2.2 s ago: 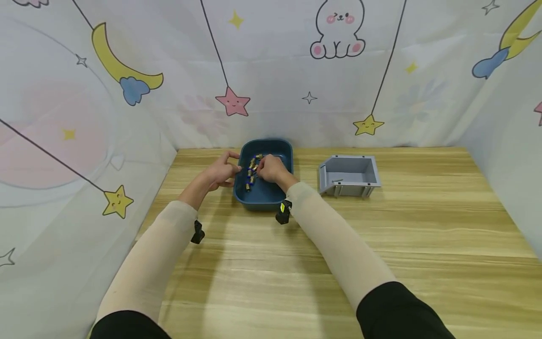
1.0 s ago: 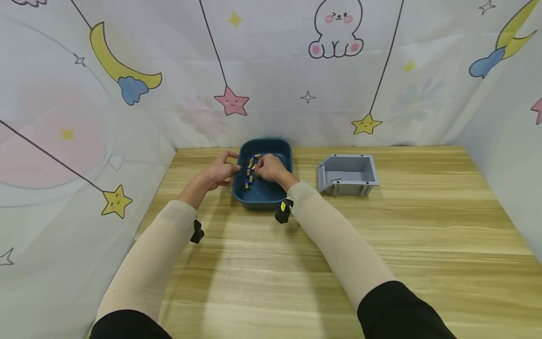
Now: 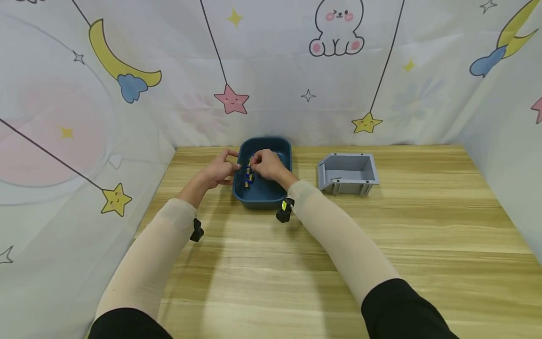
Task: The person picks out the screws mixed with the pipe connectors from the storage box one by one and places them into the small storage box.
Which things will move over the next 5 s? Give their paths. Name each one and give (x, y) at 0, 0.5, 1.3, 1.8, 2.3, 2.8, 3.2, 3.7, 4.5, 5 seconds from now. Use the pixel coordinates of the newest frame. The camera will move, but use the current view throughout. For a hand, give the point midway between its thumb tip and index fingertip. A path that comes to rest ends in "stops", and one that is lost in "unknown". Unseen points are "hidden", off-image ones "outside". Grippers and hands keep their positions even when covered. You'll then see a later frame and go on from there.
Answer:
small dark metal screw: (251, 166) (248, 164) (254, 165) (259, 164) (265, 161) (270, 161) (273, 160) (279, 160) (291, 159) (298, 160)
right hand: (248, 166) (247, 165) (252, 164) (256, 163) (261, 161) (267, 162) (270, 162) (275, 160) (288, 159) (295, 161)

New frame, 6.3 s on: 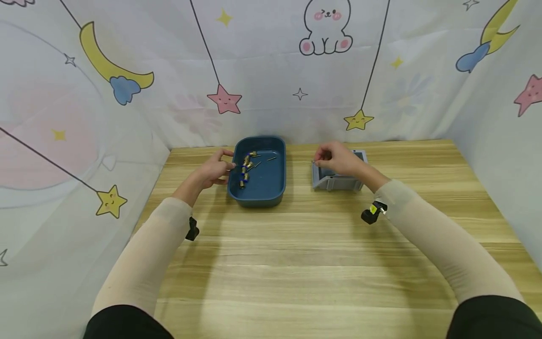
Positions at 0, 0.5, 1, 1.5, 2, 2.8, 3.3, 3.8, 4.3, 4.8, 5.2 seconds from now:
small dark metal screw: (315, 162) (320, 163) (328, 162) hidden hidden hidden hidden hidden hidden hidden hidden
right hand: (310, 163) (315, 163) (323, 163) (325, 162) (325, 162) (322, 161) (311, 159) (302, 159) (293, 160) (285, 158) (277, 157)

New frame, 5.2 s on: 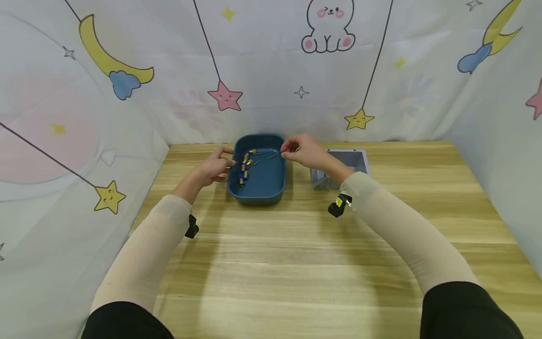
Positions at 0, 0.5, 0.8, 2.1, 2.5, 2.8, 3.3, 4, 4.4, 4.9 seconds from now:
right hand: (277, 155) (272, 154) (267, 156) (264, 156) (261, 154) (258, 154) (253, 154) (248, 153) stops

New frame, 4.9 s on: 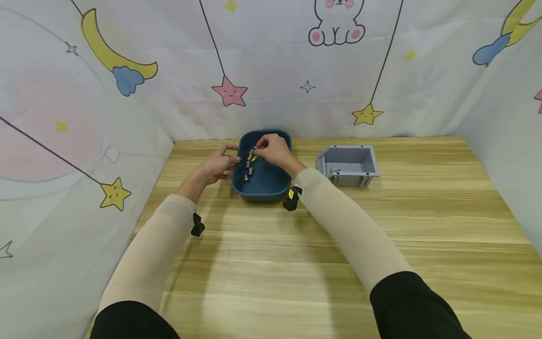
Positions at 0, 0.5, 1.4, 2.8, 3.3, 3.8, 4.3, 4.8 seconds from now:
right hand: (251, 151) (254, 154) (255, 154) (263, 160) (262, 161) (262, 160) (255, 161) (252, 156)

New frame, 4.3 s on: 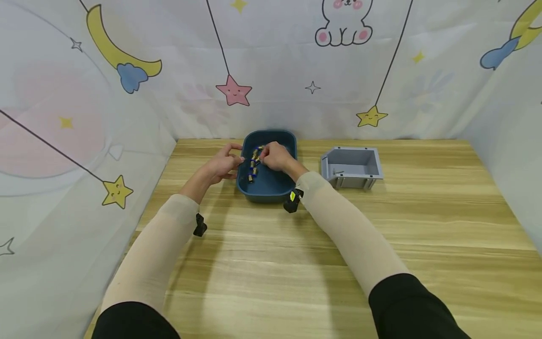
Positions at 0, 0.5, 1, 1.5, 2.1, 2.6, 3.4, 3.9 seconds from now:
small dark metal screw: (261, 160) (258, 157) (261, 156) (269, 154) (273, 153) (278, 151) (284, 153) (290, 152)
right hand: (258, 161) (255, 156) (258, 154) (264, 153) (270, 152) (274, 151) (280, 152) (286, 152)

